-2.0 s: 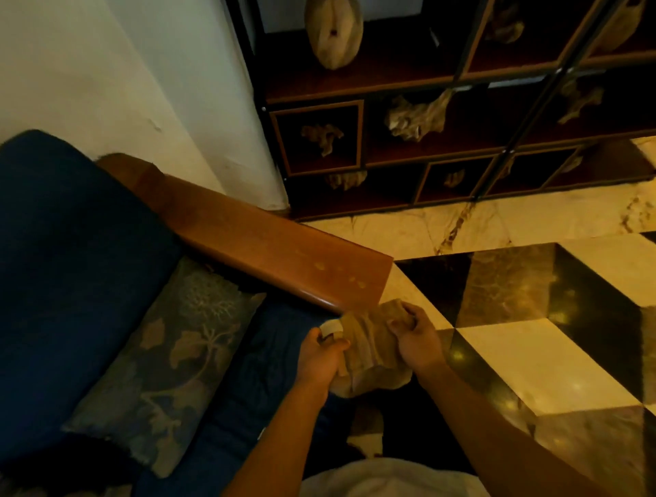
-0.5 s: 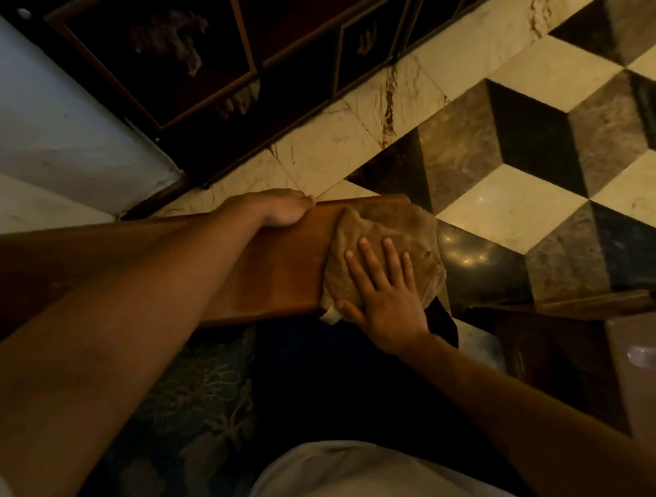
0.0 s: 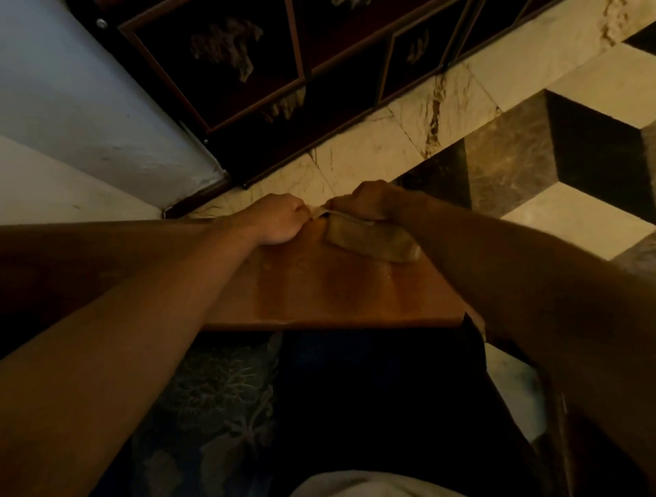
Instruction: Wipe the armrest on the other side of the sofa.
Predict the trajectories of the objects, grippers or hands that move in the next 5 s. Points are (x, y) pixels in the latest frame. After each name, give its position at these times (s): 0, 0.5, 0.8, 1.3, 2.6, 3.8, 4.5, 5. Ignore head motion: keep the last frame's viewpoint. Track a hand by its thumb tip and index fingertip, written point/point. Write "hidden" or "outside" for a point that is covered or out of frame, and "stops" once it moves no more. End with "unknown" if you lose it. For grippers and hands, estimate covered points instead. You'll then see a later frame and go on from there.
brown towel: (371, 227) (420, 252) (359, 263) (278, 234) (268, 244) (105, 267) (164, 308) (240, 287)
left hand: (308, 205)/(305, 225) (311, 207)/(303, 227) (296, 191)/(298, 205) (273, 319)/(271, 335) (273, 324)/(276, 310) (260, 344)/(270, 332) (330, 311)/(332, 331) (406, 313)/(411, 328)
right hand: (324, 202)/(351, 215) (375, 285)/(384, 239) (316, 306)/(315, 247) (241, 224)/(258, 213) (249, 275)/(205, 237) (112, 307)/(57, 318) (202, 357)/(190, 338) (280, 285)/(263, 329)

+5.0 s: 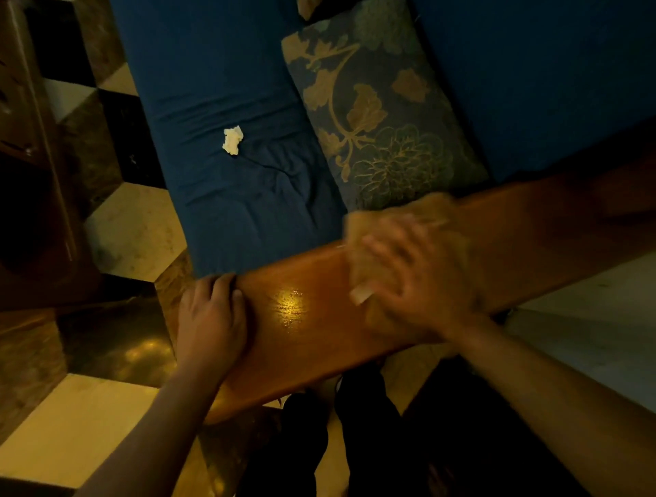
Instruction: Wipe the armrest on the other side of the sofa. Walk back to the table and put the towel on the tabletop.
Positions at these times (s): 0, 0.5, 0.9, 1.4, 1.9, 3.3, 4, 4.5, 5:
brown towel: (410, 266) (275, 292) (314, 322) (559, 249) (242, 334) outside hidden hidden outside
left hand: (235, 295)/(227, 280) (163, 323)/(176, 321) (196, 305)/(188, 303) (256, 320)/(232, 285) (150, 366)/(167, 351) outside unknown
right hand: (371, 281)/(372, 234) (197, 308)/(215, 279) (296, 368)/(281, 327) (511, 231)/(550, 212) (200, 420)/(176, 353) unknown

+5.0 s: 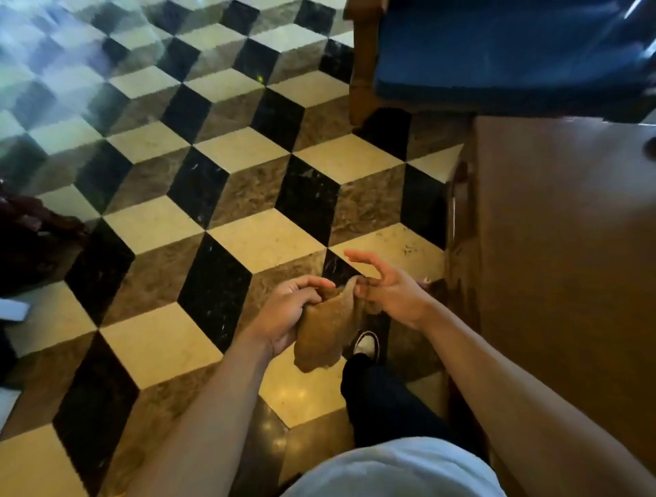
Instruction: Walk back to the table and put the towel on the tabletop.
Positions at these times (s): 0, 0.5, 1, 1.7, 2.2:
brown towel: (326, 326) (356, 141) (460, 71) (504, 121) (514, 138)
left hand: (321, 295)/(337, 291) (352, 113)/(360, 109) (439, 68)/(451, 59) (527, 103)/(530, 103) (483, 127)/(500, 133)
right hand: (357, 291)/(345, 260) (386, 130)/(381, 130) (488, 71)/(484, 72) (530, 134)/(529, 135) (485, 139)/(502, 146)

